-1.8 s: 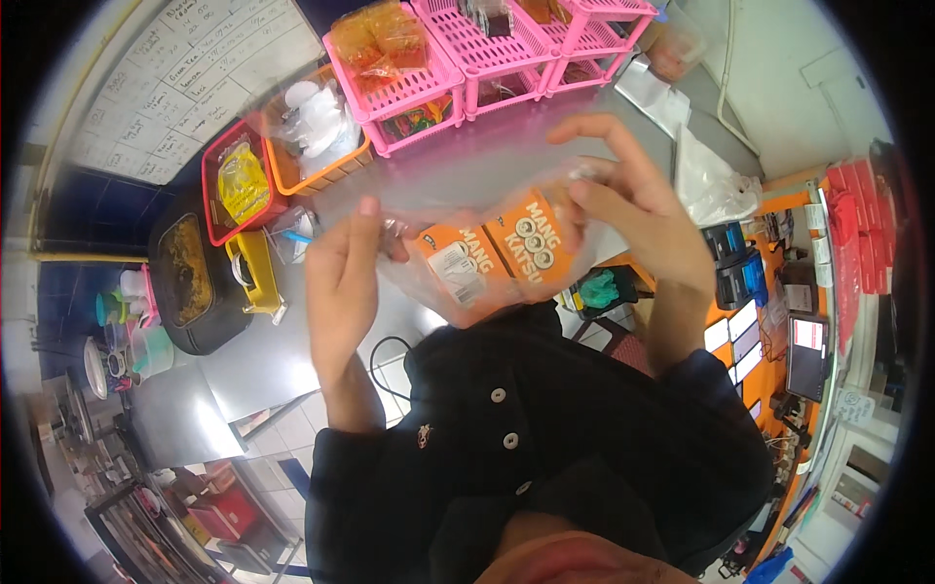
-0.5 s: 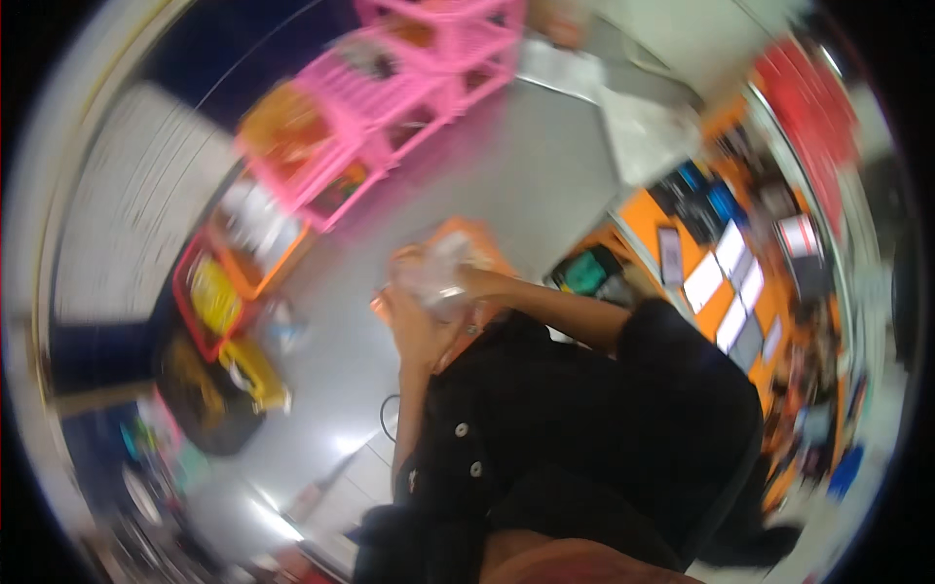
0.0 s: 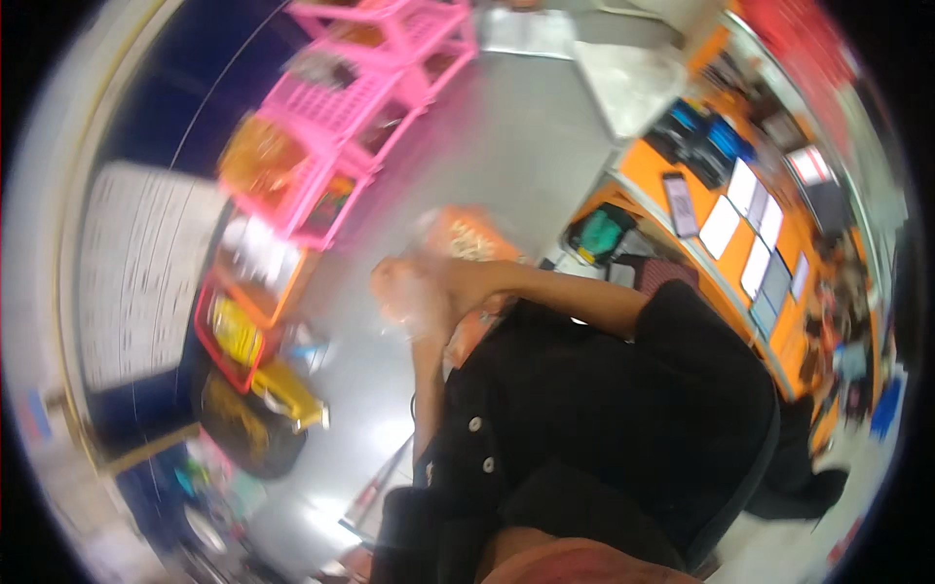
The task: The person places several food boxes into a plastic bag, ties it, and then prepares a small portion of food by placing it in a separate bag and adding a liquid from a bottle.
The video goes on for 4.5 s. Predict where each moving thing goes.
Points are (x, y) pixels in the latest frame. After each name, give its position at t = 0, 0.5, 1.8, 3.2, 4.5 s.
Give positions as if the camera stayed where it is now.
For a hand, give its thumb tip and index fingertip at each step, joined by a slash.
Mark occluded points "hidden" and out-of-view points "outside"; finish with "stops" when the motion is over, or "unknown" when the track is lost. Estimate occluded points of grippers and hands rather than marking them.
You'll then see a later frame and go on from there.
clear plastic bag of orange food boxes: (456, 277) (457, 280) (464, 280) (428, 319) (375, 330)
left hand: (461, 280)/(441, 258) (485, 293)/(431, 249) (469, 280)/(436, 250) (399, 278)/(427, 261) (367, 401)/(372, 389)
right hand: (437, 324)/(397, 291) (465, 268)/(447, 245) (686, 231)/(694, 218) (368, 272)/(418, 279) (348, 322)/(360, 319)

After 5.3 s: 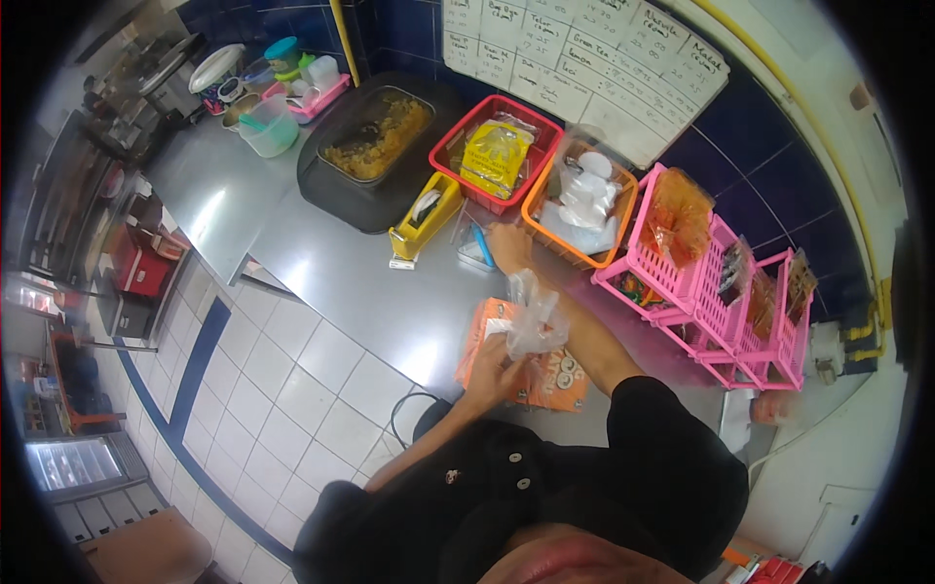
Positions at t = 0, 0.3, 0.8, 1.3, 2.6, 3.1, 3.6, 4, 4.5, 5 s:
left hand: (528, 357)/(530, 343) (528, 360)/(528, 342) (522, 356)/(523, 341) (527, 347)/(514, 346) (515, 346)/(504, 328) (515, 372)/(515, 348) (521, 379)/(519, 353) (503, 366)/(513, 345) (491, 349)/(503, 338) (497, 336)/(491, 321)
right hand: (494, 234)/(495, 234) (486, 227)/(487, 230) (522, 228)/(514, 229) (560, 357)/(557, 348) (520, 350)/(520, 343) (526, 352)/(527, 345) (523, 354)/(525, 346) (521, 351)/(521, 345) (513, 327)/(518, 323) (557, 355)/(568, 331)

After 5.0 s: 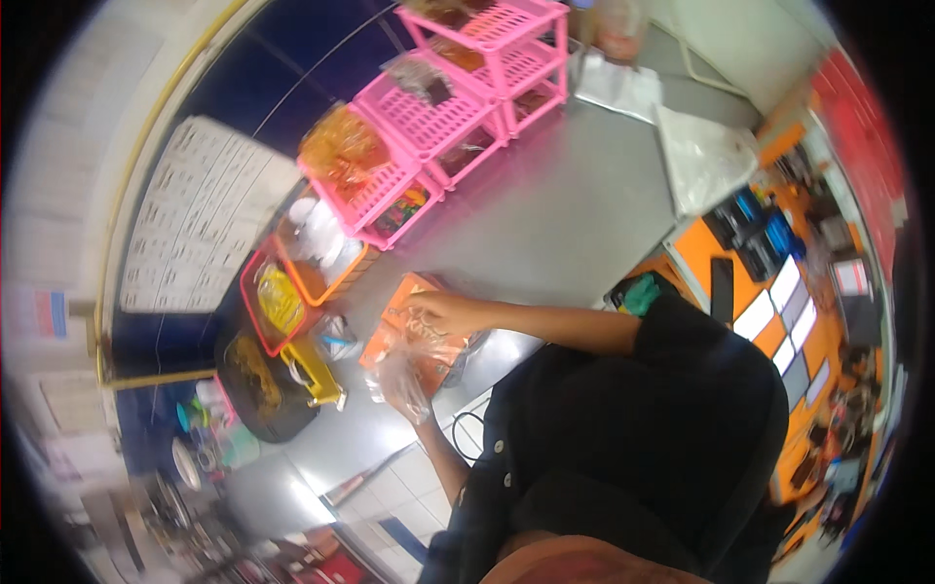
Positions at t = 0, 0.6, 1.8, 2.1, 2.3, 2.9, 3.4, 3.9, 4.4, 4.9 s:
clear plastic bag of orange food boxes: (418, 336) (524, 242) hidden hidden hidden hidden hidden hidden hidden hidden
left hand: (408, 356)/(399, 353) (528, 228)/(526, 211) (355, 575)/(354, 569) outside outside outside outside outside outside outside
right hand: (418, 325)/(399, 310) (561, 221)/(559, 211) (340, 513)/(345, 510) (324, 564)/(324, 561) (320, 571)/(321, 568) outside outside outside outside outside

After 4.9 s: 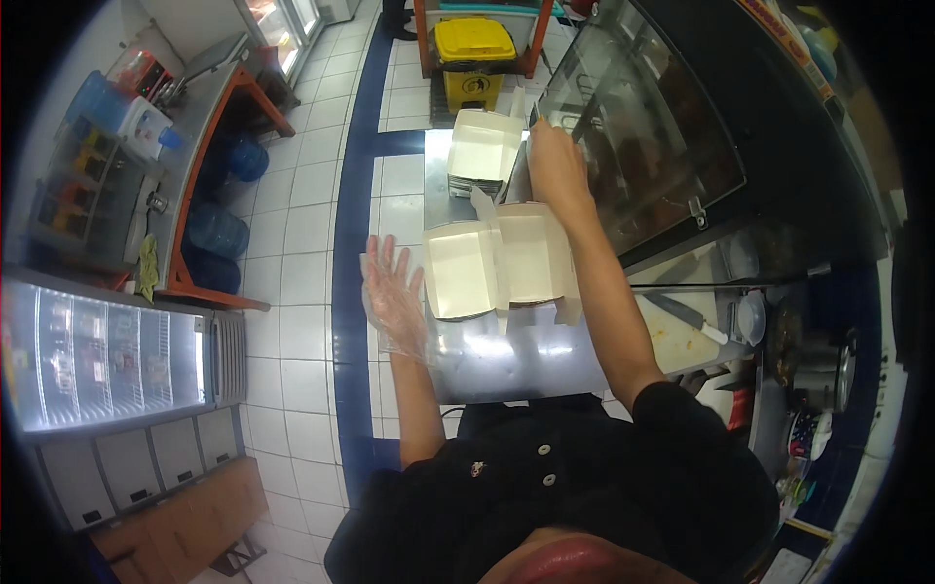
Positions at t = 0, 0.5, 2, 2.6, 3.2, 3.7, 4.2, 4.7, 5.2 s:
yellow-orange paper food carton: hidden (539, 122) (748, 474) (764, 514) (777, 479) (770, 469) (777, 469) (766, 472) (771, 458)
left hand: (366, 268)/(375, 238) (362, 300)/(372, 273) (748, 453)/(750, 445) (742, 512)/(752, 488) (754, 453)/(761, 444) (754, 459)/(749, 447) (759, 450)/(751, 447) (756, 448)/(760, 442) (767, 449)/(772, 434)
right hand: (539, 138)/(537, 135) (537, 137)/(542, 141) (751, 512)/(758, 509) (766, 519)/(765, 516) (776, 479)/(790, 493) (766, 479)/(781, 475) (770, 481)/(778, 478) (754, 478)/(756, 477) (760, 468)/(759, 471)

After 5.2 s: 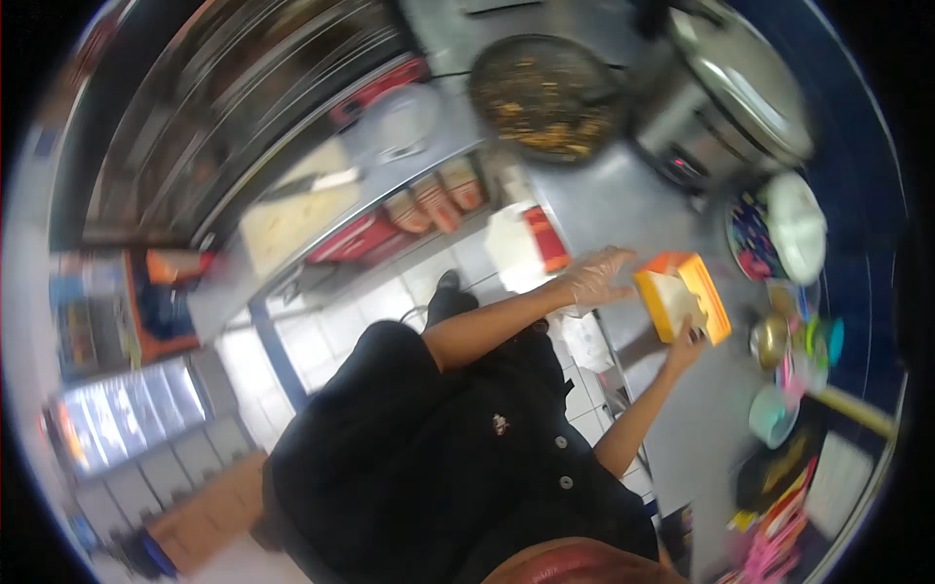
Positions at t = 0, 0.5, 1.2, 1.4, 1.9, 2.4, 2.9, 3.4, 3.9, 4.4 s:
left hand: (628, 288)/(631, 255) (363, 287)/(361, 285) (365, 230)/(363, 220) (369, 220)/(368, 213) (311, 255)/(312, 242) (330, 240)/(328, 232) (315, 272)/(312, 265) (332, 296)/(333, 288) (379, 269)/(379, 260) (518, 380)/(523, 371)
right hand: (690, 317)/(699, 321) (525, 358)/(541, 356) (354, 385)/(358, 384) (344, 387)/(348, 386) (355, 393)/(357, 391) (368, 382)/(368, 381) (358, 382)/(359, 382) (377, 405)/(379, 402) (405, 466)/(404, 465) (537, 450)/(550, 444)

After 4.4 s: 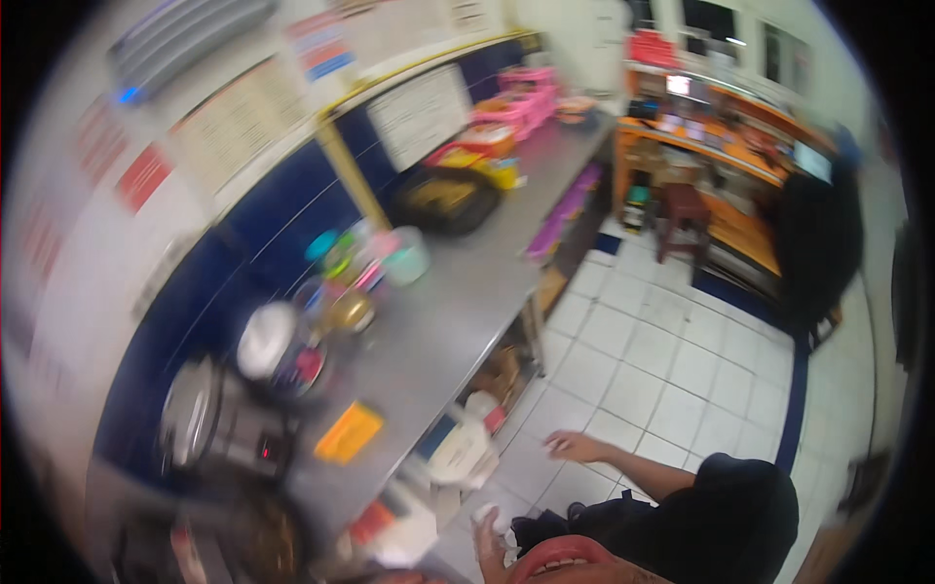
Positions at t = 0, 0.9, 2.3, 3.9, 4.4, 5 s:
white paper-wrapped rice portion: (491, 521) (460, 338) (401, 330) (427, 257) (412, 259) (409, 277)
teal plastic scoop: hidden (398, 248) (453, 239) (449, 224) stops
left hand: (490, 510)/(488, 505) (461, 330)/(462, 331) (383, 341)/(392, 322) (419, 255)/(415, 259) (401, 256)/(403, 260) (378, 286)/(389, 277)
right hand: (550, 457)/(545, 445) (451, 291)/(447, 271) (452, 250)/(456, 246) (437, 254)/(424, 247) (435, 260)/(430, 253) (445, 272)/(437, 268)

